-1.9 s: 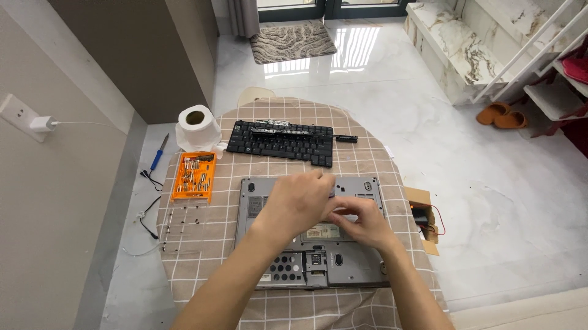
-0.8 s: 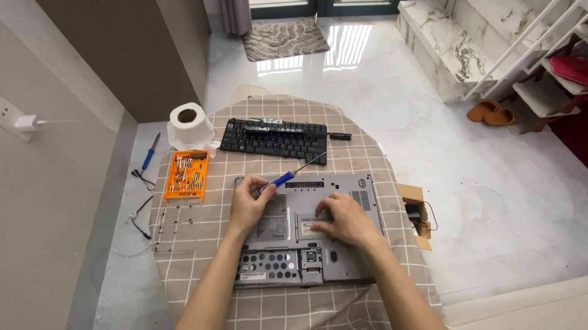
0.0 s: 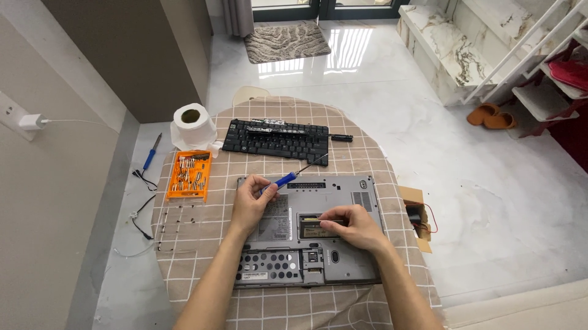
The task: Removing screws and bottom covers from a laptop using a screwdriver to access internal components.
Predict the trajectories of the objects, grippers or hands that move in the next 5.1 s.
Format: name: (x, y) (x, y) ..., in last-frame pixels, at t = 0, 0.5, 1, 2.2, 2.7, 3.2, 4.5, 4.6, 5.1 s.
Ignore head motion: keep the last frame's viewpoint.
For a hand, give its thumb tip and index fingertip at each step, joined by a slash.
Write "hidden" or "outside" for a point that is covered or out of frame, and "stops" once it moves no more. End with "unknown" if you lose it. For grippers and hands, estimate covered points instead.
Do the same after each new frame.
small gray memory cover with label: (322, 221) (324, 223) (347, 231) (368, 267) (369, 266) (372, 259) (383, 274) (383, 275) (390, 187)
right hand: (321, 224)/(320, 219) (322, 228)/(320, 220) (345, 236)/(349, 227) (359, 274)/(369, 265) (363, 274)/(370, 266) (370, 268)/(368, 248) (388, 272)/(371, 265) (387, 274)/(372, 267) (403, 180)/(396, 177)

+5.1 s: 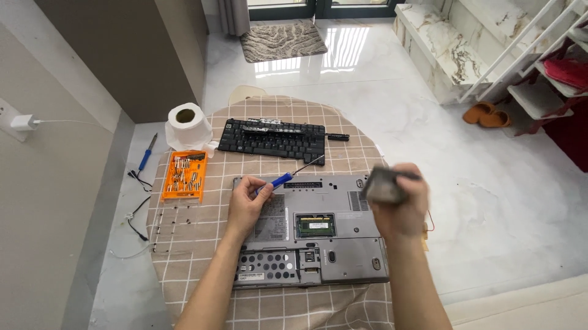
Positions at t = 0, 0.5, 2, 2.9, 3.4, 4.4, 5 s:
small gray memory cover with label: (386, 186) (357, 171) (307, 139) (338, 138) (362, 147) (394, 181) (395, 186)
black laptop keyboard: (272, 143) (272, 143) (266, 140) (302, 135) (325, 138) (370, 158) (373, 161)
long narrow hinge cover strip: (294, 132) (294, 132) (288, 125) (324, 120) (350, 128) (394, 158) (399, 165)
right hand: (400, 178)/(393, 175) (357, 176)/(362, 173) (303, 172)/(302, 118) (332, 167)/(338, 123) (351, 174)/(364, 134) (382, 191)/(407, 170) (396, 186)/(410, 173)

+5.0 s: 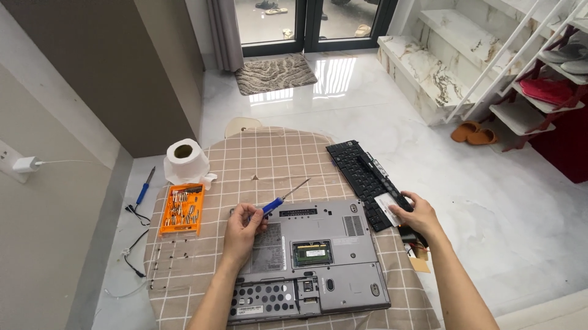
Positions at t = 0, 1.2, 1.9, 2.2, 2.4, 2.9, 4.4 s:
blue-handled screwdriver: (278, 201) (279, 202) (272, 196) (271, 196) (270, 197) (255, 194) (257, 207)
small gray memory cover with label: (389, 208) (397, 220) (398, 221) (397, 220) (398, 221) (393, 227) (373, 227)
long narrow hinge cover strip: (389, 188) (397, 190) (397, 189) (397, 188) (398, 189) (397, 195) (376, 199)
left hand: (260, 209)/(256, 213) (264, 210)/(257, 211) (271, 205)/(256, 204) (279, 219)/(256, 207) (272, 229)/(254, 211) (258, 232)/(245, 215) (258, 218)/(246, 222)
right hand: (389, 208)/(402, 194) (386, 226)/(398, 190) (388, 227)/(399, 192) (387, 227)/(398, 191) (386, 227)/(397, 192) (384, 236)/(395, 196) (366, 232)/(365, 207)

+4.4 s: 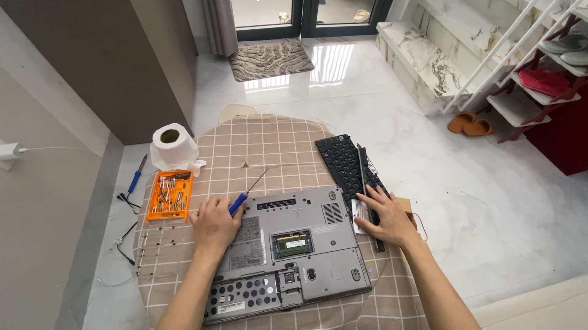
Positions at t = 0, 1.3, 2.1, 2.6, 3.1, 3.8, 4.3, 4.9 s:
blue-handled screwdriver: (244, 195) (243, 197) (243, 196) (244, 196) (242, 197) (242, 197) (243, 196) (198, 194)
small gray memory cover with label: (362, 216) hidden (370, 201) (416, 200) (429, 220) hidden hidden hidden
long narrow hinge cover strip: (366, 188) (361, 188) (347, 188) stops
left hand: (245, 206)/(233, 210) (243, 208)/(232, 212) (244, 208)/(232, 212) (246, 206)/(232, 210) (246, 206)/(231, 209) (245, 208)/(232, 209) (247, 202)/(232, 211) (211, 204)/(212, 204)
right hand: (355, 221)/(355, 196) (360, 213)/(361, 204) (362, 197)/(368, 181) (430, 191)/(432, 194) (450, 215)/(444, 231) (377, 224)/(378, 220) (342, 246)/(356, 245) (359, 259)/(360, 259)

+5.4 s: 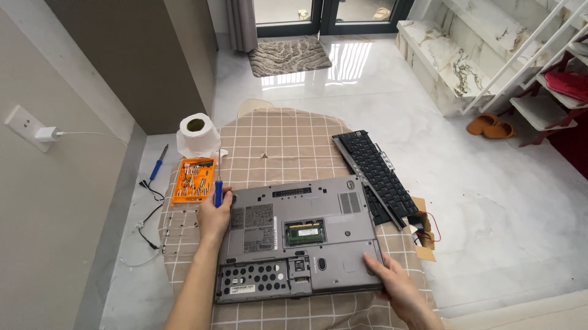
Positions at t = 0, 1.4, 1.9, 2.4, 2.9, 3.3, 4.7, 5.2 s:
blue-handled screwdriver: (219, 183) (198, 167) (180, 195) (131, 232) (124, 270) (123, 279) (126, 227) (120, 221)
gray laptop: (298, 238) (273, 199) (282, 184) (289, 216) (284, 243) (285, 248) (285, 220) (287, 210)
left hand: (230, 192)/(233, 191) (212, 174)/(215, 174) (210, 198)/(214, 191) (173, 232)/(199, 200) (180, 248)/(205, 225) (166, 269)/(203, 232) (169, 237)/(192, 192) (182, 220)/(195, 190)
right hand: (365, 255)/(362, 257) (295, 195)/(323, 135) (349, 187)/(330, 140) (366, 231)/(351, 190) (370, 272)/(356, 227) (370, 283)/(357, 236) (366, 236)/(362, 198) (364, 223)/(360, 187)

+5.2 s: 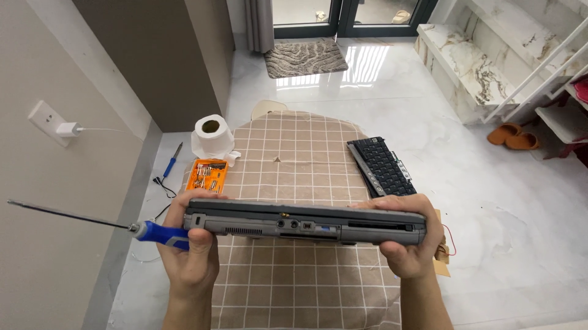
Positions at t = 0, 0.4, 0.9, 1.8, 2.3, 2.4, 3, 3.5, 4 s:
blue-handled screwdriver: (136, 229) (145, 206) (147, 205) (145, 203) (147, 200) (147, 202) (146, 210) (95, 241) (178, 238)
gray laptop: (305, 223) (303, 210) (300, 210) (299, 209) (299, 207) (299, 208) (297, 211) (269, 215) (300, 232)
left hand: (199, 231)/(211, 198) (202, 209)/(215, 179) (204, 211)/(218, 183) (204, 209)/(218, 179) (205, 206)/(219, 176) (205, 208)/(217, 177) (206, 215)/(216, 183) (115, 235)/(156, 209) (199, 221)/(203, 204)
right hand: (388, 243)/(383, 203) (361, 225)/(360, 217) (353, 231)/(356, 249) (359, 234)/(367, 229) (360, 231)/(368, 220) (360, 232)/(367, 218) (347, 235)/(349, 245) (376, 221)/(379, 220) (388, 224)/(404, 221)

